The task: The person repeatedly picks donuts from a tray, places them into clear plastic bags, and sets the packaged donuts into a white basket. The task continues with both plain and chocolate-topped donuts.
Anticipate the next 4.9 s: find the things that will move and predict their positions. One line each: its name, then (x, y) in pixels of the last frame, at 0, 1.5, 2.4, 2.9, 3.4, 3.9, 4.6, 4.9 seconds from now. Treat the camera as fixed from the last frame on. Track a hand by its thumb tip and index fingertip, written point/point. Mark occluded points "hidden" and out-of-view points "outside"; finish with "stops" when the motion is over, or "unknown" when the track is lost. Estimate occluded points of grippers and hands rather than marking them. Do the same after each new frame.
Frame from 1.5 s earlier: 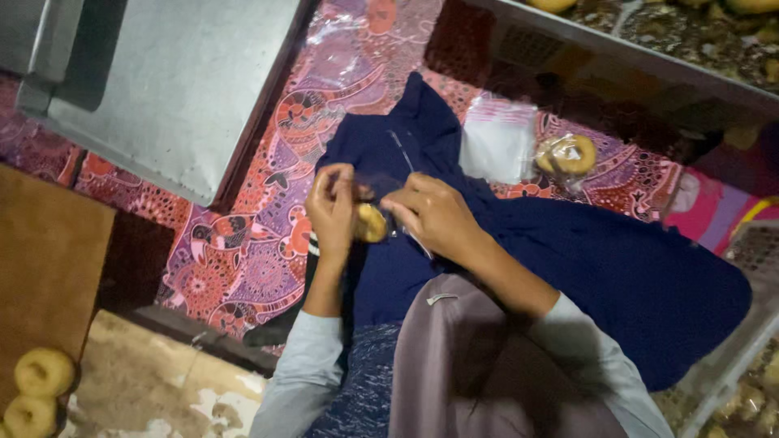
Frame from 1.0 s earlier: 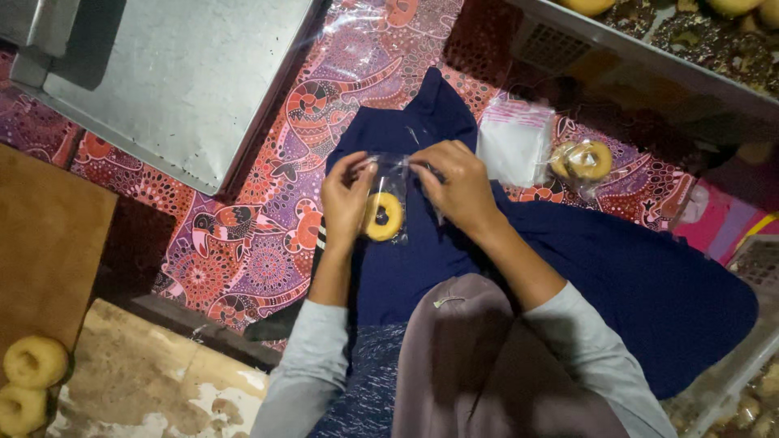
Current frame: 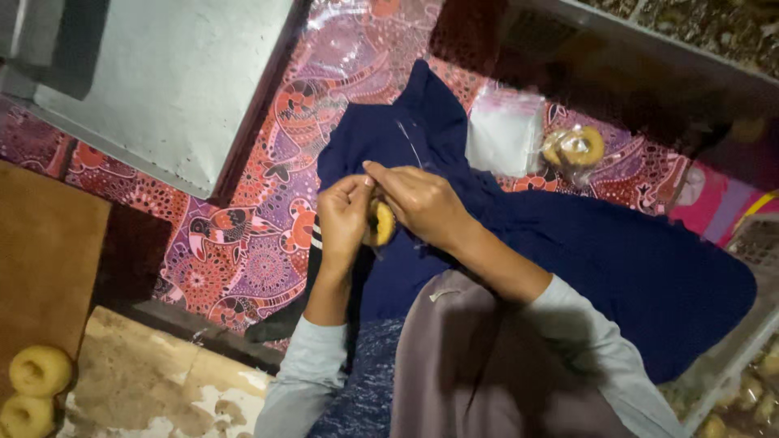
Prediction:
donut in clear bag: (381, 223) (390, 195) (388, 206) (399, 162) (614, 125) (576, 130) outside outside
stacked bagged donuts: (575, 146) (575, 146) (575, 146) (575, 146) (572, 142) (570, 140) outside outside
clear plastic bag: hidden hidden hidden hidden hidden hidden (528, 122) (491, 108)
left hand: (368, 179)/(378, 183) (343, 181)/(357, 192) (347, 160)/(357, 176) (363, 172)/(366, 186) (588, 104)/(570, 102) (551, 137)/(550, 122) (543, 103)/(535, 89) (503, 93)/(507, 81)
right hand: (383, 188)/(376, 162) (415, 156)/(407, 162) (433, 163)/(432, 148) (437, 176)/(437, 180) (612, 130)/(605, 130) (580, 122)/(586, 133) outside outside

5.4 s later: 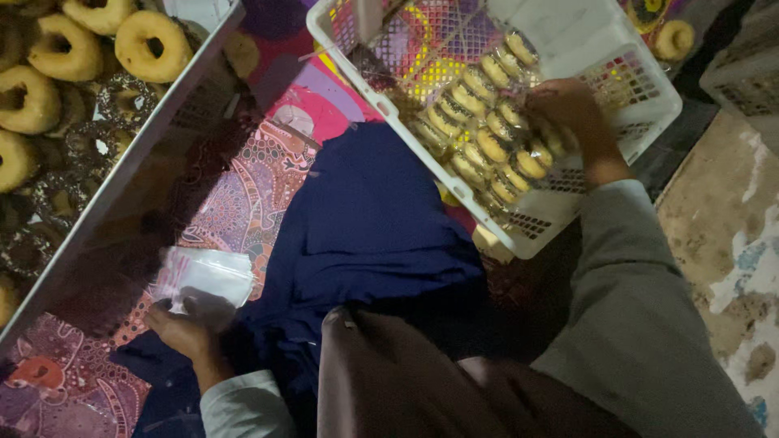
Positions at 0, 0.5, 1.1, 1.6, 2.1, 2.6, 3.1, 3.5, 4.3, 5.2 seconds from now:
stacked bagged donuts: (544, 122) (528, 105) hidden hidden hidden hidden hidden hidden hidden hidden
chocolate-topped donut: hidden hidden hidden (95, 120) (95, 120) (110, 119) outside (8, 411) outside outside
clear plastic bag: (204, 307) (207, 300) (156, 269) (153, 342) (113, 329) (66, 298) (74, 313) outside outside outside
left hand: (187, 299)/(175, 300) (198, 289)/(189, 292) (205, 295)/(202, 280) (217, 311)/(193, 306) (213, 281)/(181, 286) (89, 265)/(87, 264) (79, 312)/(83, 273) (136, 332)/(106, 321) outside outside
right hand: (525, 100)/(529, 88) (510, 119)/(520, 90) (336, 220)/(332, 160) (202, 282)/(173, 247) (215, 272)/(159, 250) (163, 126)/(132, 50) (154, 328)/(116, 257) (144, 331)/(87, 288) outside outside

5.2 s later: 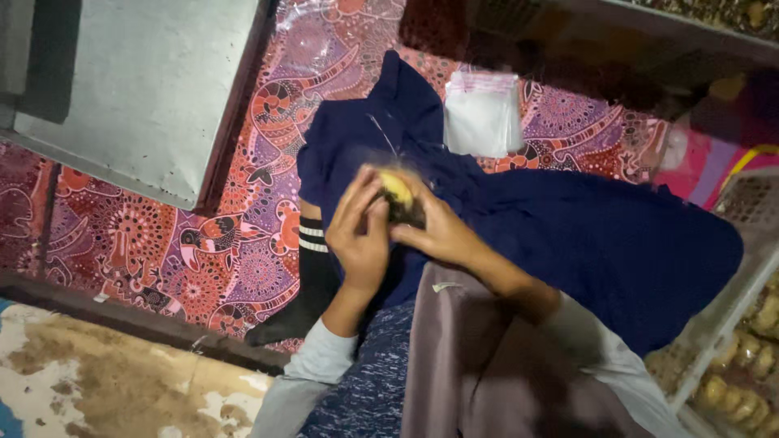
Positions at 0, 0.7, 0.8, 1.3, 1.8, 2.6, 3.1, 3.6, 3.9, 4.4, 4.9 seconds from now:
chocolate-topped donut: (397, 195) (352, 150) (367, 171) (555, 90) (561, 108) stops
clear plastic bag: (394, 191) (353, 149) (369, 169) (550, 90) (560, 107) stops
chocolate-topped donut: outside outside outside outside outside outside outside outside outside outside (500, 30)
clear plastic bag: hidden hidden hidden hidden (654, 154) (654, 137) (678, 163) (615, 112) (577, 49) (447, 26) (423, 34)
left hand: (363, 203)/(354, 185) (320, 181)/(327, 196) (331, 177)/(334, 195) (499, 99)/(493, 83) (467, 109)/(470, 102) (597, 123)/(597, 134) (630, 129)/(637, 129) (590, 92)/(592, 87) (565, 104)/(582, 83) (401, 23)/(400, 13) (375, 45)/(403, 13)
right hand: (403, 226)/(401, 182) (397, 150)/(401, 155) (398, 161)/(403, 165) (568, 87)/(562, 91) (658, 165)/(676, 150) (691, 150)/(689, 151) (734, 165)/(732, 170) (633, 112)/(639, 95) (564, 98)/(569, 61) outside (490, 55)/outside

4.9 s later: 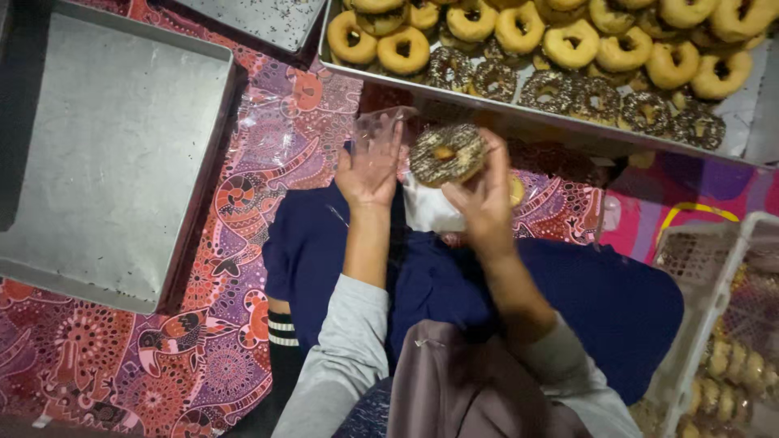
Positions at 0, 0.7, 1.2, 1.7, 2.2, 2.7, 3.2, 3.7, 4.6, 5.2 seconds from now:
chocolate-topped donut: (512, 190) (512, 190) (512, 190) (512, 190) (512, 190) (512, 190) (512, 190) (508, 206) outside hidden
clear plastic bag: (508, 189) (508, 189) (508, 189) (508, 189) (508, 189) (508, 189) (508, 189) (505, 206) (778, 393) hidden
chocolate-topped donut: (447, 153) (388, 202) (338, 295) (333, 280) (337, 282) (332, 264) (480, 190) (503, 198) outside hidden
clear plastic bag: (382, 137) (386, 211) (339, 283) (331, 268) (336, 272) (336, 261) (479, 190) (506, 198) outside hidden
clear plastic bag: hidden hidden hidden hidden hidden hidden hidden hidden (419, 182) (516, 200)
left hand: (339, 147)/(363, 123) (360, 219)/(365, 209) (310, 262)/(318, 255) (311, 275)/(315, 261) (292, 267)/(316, 262) (305, 272)/(313, 290) (450, 202)/(441, 197) (497, 199)/(512, 177) (429, 172)/(427, 165) (494, 254)/(518, 213)
right hand: (440, 178)/(475, 119) (386, 227)/(404, 178) (338, 284)/(327, 273) (378, 257)/(373, 227) (358, 257)/(348, 253) (370, 253)/(373, 259) (501, 180)/(494, 181) (532, 192)/(527, 186) (754, 385)/outside (514, 200)/(519, 186)

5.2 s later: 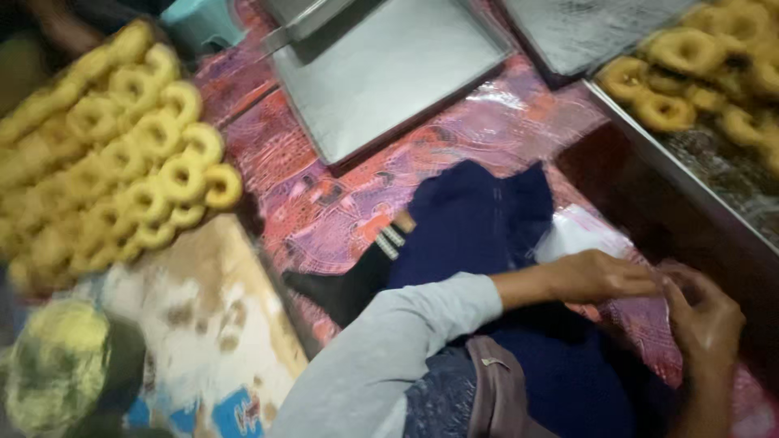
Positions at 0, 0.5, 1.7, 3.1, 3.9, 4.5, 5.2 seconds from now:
chocolate-topped donut: hidden hidden (580, 105) (468, 223) (495, 204) (488, 232) (494, 235)
clear plastic bag: (663, 282) (600, 246) (522, 116) (478, 214) (493, 184) (490, 222) (493, 226)
left hand: (605, 318)/(659, 291) (592, 231)/(601, 217) (491, 100)/(528, 88) (460, 194)/(475, 201) (486, 186)/(488, 174) (469, 215)/(474, 213) (481, 220)/(481, 205)
right hand: (661, 282)/(674, 275) (605, 249)/(608, 227) (566, 130)/(614, 96) (486, 220)/(487, 214) (490, 223)/(501, 195) (513, 210)/(505, 209) (522, 191)/(487, 201)

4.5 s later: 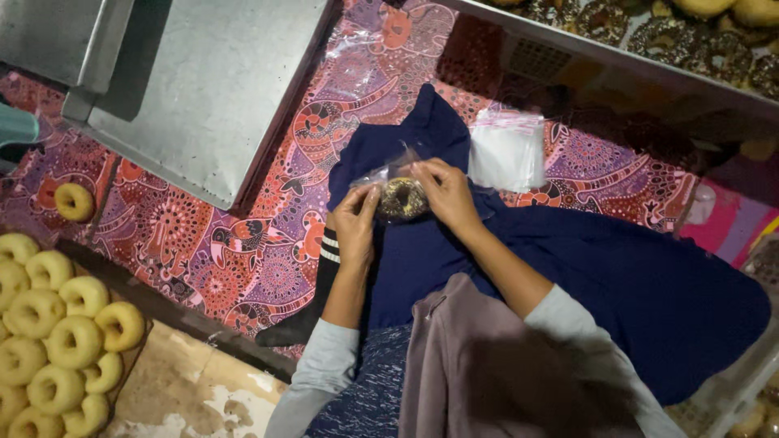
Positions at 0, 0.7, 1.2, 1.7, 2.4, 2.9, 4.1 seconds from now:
chocolate-topped donut: (402, 200) (408, 204) (397, 214) (372, 185) (523, 168) (591, 184) (591, 184)
clear plastic bag: (399, 189) (403, 194) (396, 203) (381, 183) (522, 167) (591, 183) (591, 183)
clear plastic bag: hidden hidden hidden hidden hidden (527, 132) (413, 34)
left hand: (375, 192)/(380, 186) (389, 194)/(381, 177) (364, 186)/(371, 191) (354, 206)/(354, 215) (526, 160)/(519, 161) (509, 129)/(508, 130) (418, 41)/(390, 3)
right hand: (415, 168)/(408, 167) (412, 149)/(384, 170) (423, 185)/(420, 181) (468, 160)/(463, 165) (576, 140)/(576, 130) (577, 131)/(584, 135) outside

